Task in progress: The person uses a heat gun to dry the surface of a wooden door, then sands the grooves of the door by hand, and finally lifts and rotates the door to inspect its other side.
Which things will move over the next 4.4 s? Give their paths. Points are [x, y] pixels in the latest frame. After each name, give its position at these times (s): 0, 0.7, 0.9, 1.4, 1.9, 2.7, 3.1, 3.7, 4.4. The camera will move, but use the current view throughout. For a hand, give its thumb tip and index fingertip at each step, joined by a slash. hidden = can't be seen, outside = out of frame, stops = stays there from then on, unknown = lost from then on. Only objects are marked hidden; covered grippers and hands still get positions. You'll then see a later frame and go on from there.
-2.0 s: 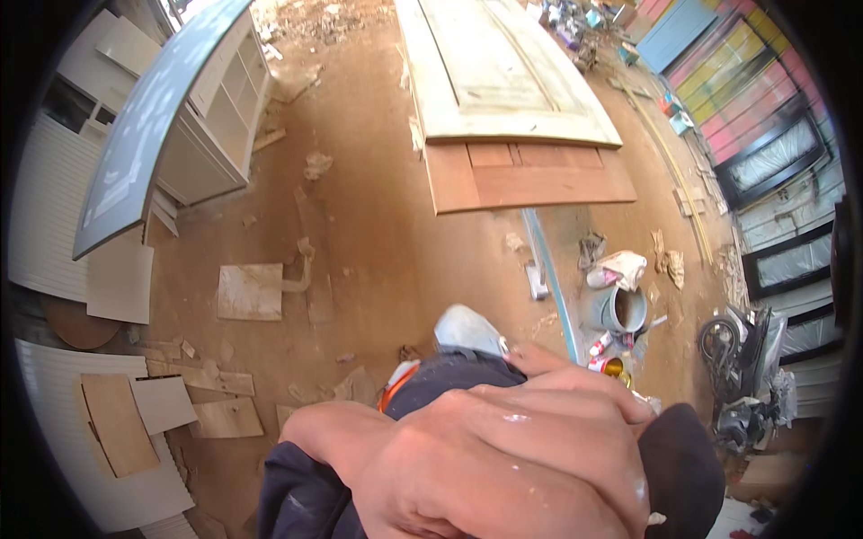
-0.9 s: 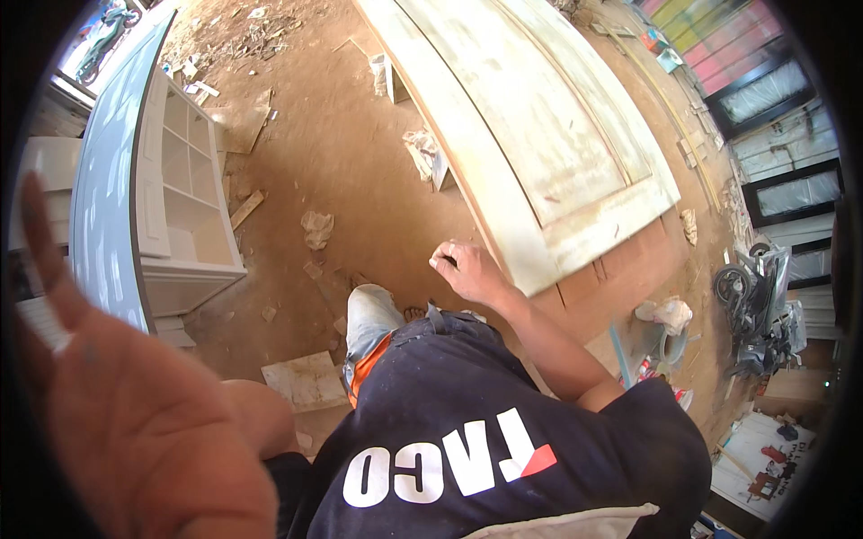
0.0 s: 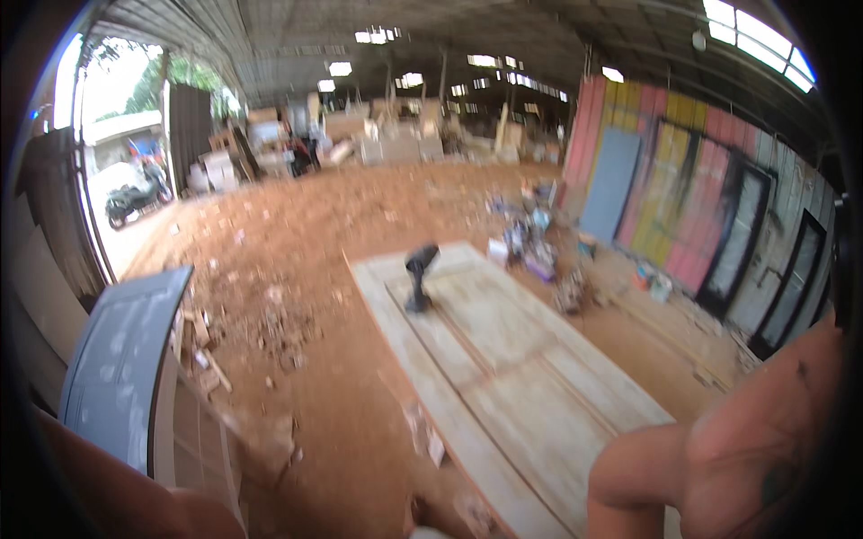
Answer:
black cordless heat gun: [419, 274] [419, 274] [419, 274] [432, 296] [474, 473] outside hidden [722, 522] [718, 499]
right hand: [720, 384]/[746, 344] [446, 244]/[473, 219] [416, 283]/[437, 273] [418, 300]/[424, 303] [465, 462]/[462, 471] outside outside [714, 518]/[704, 527] [716, 492]/[707, 499]

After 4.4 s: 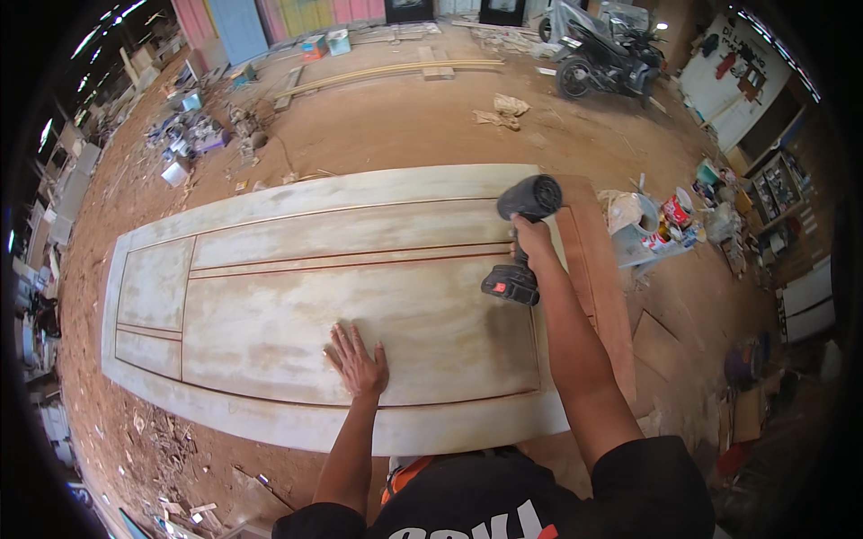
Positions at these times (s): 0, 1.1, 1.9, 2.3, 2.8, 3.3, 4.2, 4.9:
black cordless heat gun: [523, 220] [579, 367] [362, 421] [226, 413] [179, 335] [179, 245] [107, 276] [112, 353]
right hand: [510, 214]/[508, 227] [563, 375]/[567, 369] [387, 417]/[396, 410] [260, 403]/[272, 399] [205, 321]/[216, 322] [197, 230]/[205, 233] [121, 269]/[128, 269] [136, 367]/[146, 365]

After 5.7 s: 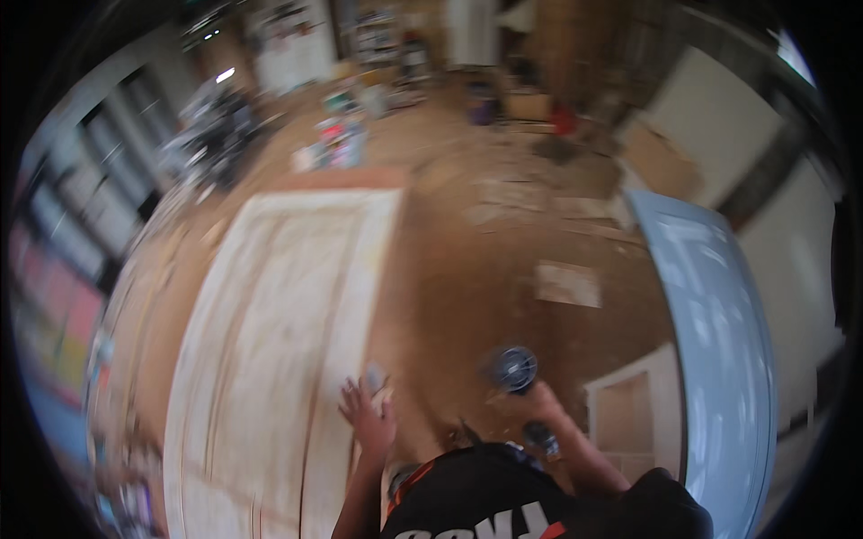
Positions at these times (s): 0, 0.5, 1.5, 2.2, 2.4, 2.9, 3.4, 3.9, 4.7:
black cordless heat gun: [518, 377] [551, 305] [519, 203] [519, 185] [524, 231] [588, 194] [659, 97] [677, 111] [681, 124]
left hand: [382, 402]/[355, 383] [437, 278]/[439, 278] [429, 155]/[427, 159] [420, 173]/[416, 176] [445, 155]/[440, 157] [563, 145]/[560, 148] [640, 132]/[642, 131] [651, 139]/[654, 138] [653, 140]/[654, 139]
right hand: [500, 395]/[508, 385] [533, 340]/[547, 335] [523, 233]/[529, 232] [514, 215]/[518, 219] [505, 249]/[508, 253] [575, 213]/[578, 222] [656, 121]/[662, 126] [675, 132]/[680, 136] [670, 142]/[679, 152]

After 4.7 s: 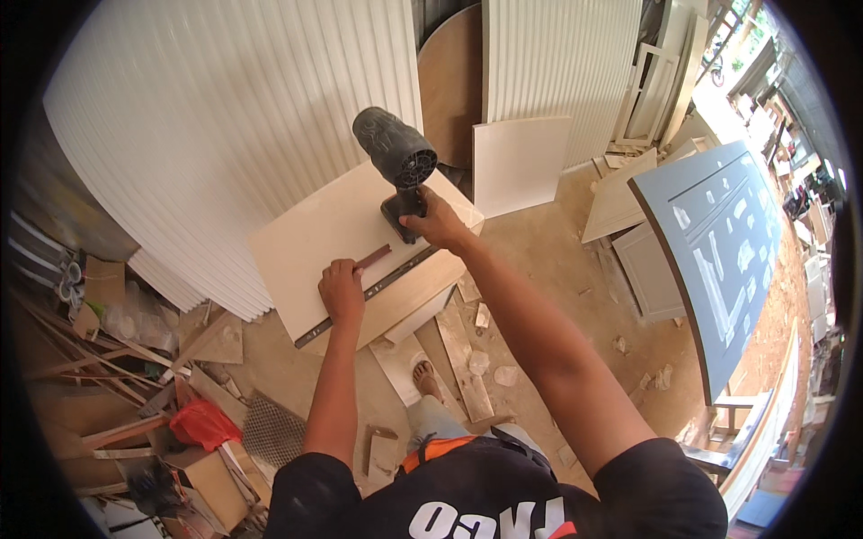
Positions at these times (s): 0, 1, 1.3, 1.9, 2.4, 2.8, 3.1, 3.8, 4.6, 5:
black cordless heat gun: [398, 164] [411, 194] [411, 194] [411, 194] [411, 194] [411, 194] [411, 194] hidden hidden hidden
folded reddish-brown sandpaper strip: [372, 257] [373, 260] [377, 262] [349, 280] [349, 280] [347, 253] hidden hidden [694, 508] [709, 517]
left hand: [359, 272]/[353, 267] [359, 272]/[355, 270] [355, 274]/[351, 274] [333, 293]/[327, 294] [334, 296]/[331, 298] [335, 252]/[333, 250] [369, 224]/[362, 220] [536, 237]/[529, 232] [685, 501]/[684, 499] [700, 514]/[698, 513]
right hand: [402, 220]/[417, 188] [437, 231]/[454, 193] [550, 365]/[560, 345] [608, 456]/[615, 445] [594, 412]/[600, 401] [593, 378]/[600, 364] [594, 383]/[603, 370] [589, 425]/[597, 422] [692, 507]/[692, 504] [706, 517]/[704, 516]

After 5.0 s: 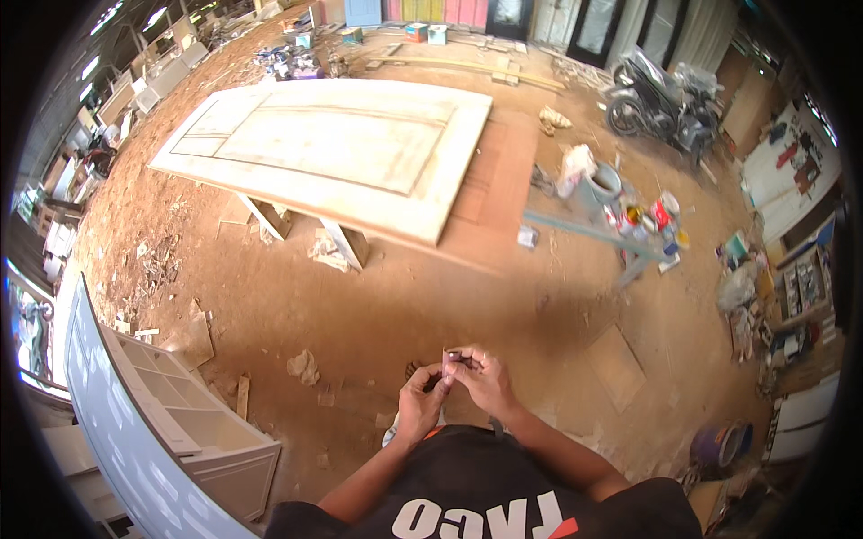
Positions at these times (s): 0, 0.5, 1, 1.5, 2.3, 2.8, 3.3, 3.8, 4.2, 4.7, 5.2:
folded reddish-brown sandpaper strip: [448, 365] [389, 231] [350, 149] [379, 139] [378, 140] [393, 129] [429, 128] [441, 132] [440, 133] [427, 128] [437, 134]
left hand: [448, 379]/[445, 372] [383, 240]/[391, 249] [349, 146]/[351, 157] [375, 142]/[375, 136] [374, 143]/[374, 135] [390, 130]/[393, 125] [427, 131]/[428, 126] stops
right hand: [448, 365]/[447, 355] [389, 228]/[390, 227] [356, 151]/[354, 147] [444, 125]/[445, 123] [445, 128]/[444, 128] [430, 144]/[430, 141] [406, 166]/[411, 160] stops

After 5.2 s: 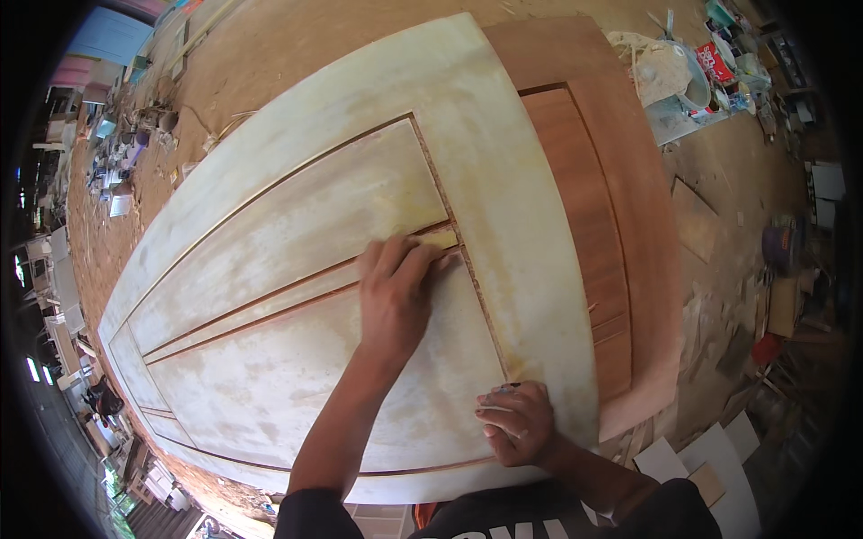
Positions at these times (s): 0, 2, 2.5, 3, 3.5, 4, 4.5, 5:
folded reddish-brown sandpaper strip: [448, 256] [487, 267] [478, 252] [471, 210] [464, 235] [430, 223] [371, 253] [309, 276]
left hand: [430, 262]/[425, 254] [280, 255]/[244, 239] [281, 259]/[244, 241] unknown
right hand: [490, 424]/[481, 415] [489, 274]/[494, 269] [476, 258]/[480, 254] [472, 222]/[476, 218] [467, 244]/[469, 240] [443, 222]/[435, 219] [376, 254]/[372, 250] [311, 276]/[312, 275]

